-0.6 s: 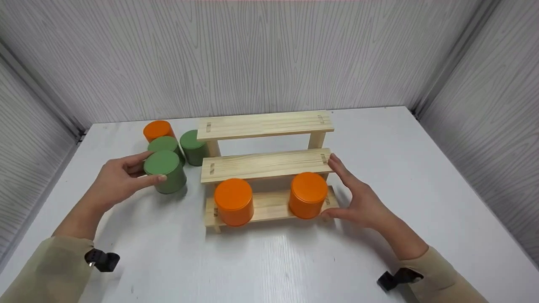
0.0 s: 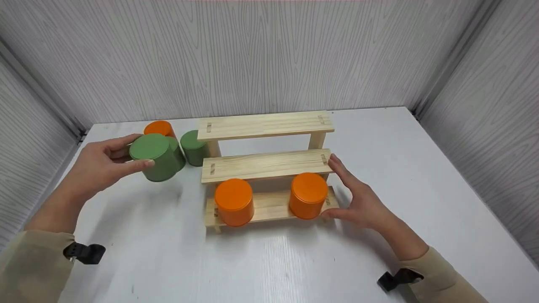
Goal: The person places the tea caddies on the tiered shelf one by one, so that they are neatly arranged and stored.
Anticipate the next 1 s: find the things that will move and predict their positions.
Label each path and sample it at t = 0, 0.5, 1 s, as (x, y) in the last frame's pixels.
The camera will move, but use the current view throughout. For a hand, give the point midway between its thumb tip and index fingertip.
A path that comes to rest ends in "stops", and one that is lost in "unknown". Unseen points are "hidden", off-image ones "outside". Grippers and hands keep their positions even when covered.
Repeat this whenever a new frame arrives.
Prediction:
green cylindrical tea caddy: (156, 157) (153, 140) (176, 125)
left hand: (146, 146) (143, 131) (164, 116)

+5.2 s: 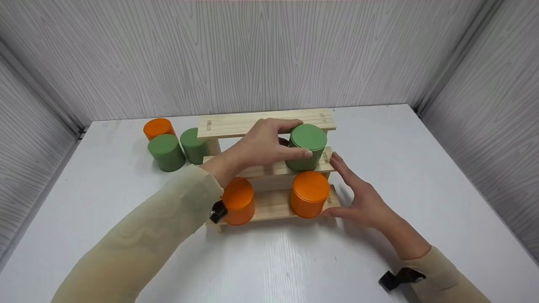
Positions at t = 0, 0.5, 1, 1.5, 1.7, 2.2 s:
left hand: (307, 136) (305, 134) (302, 132) (286, 121) (275, 113) (241, 94)

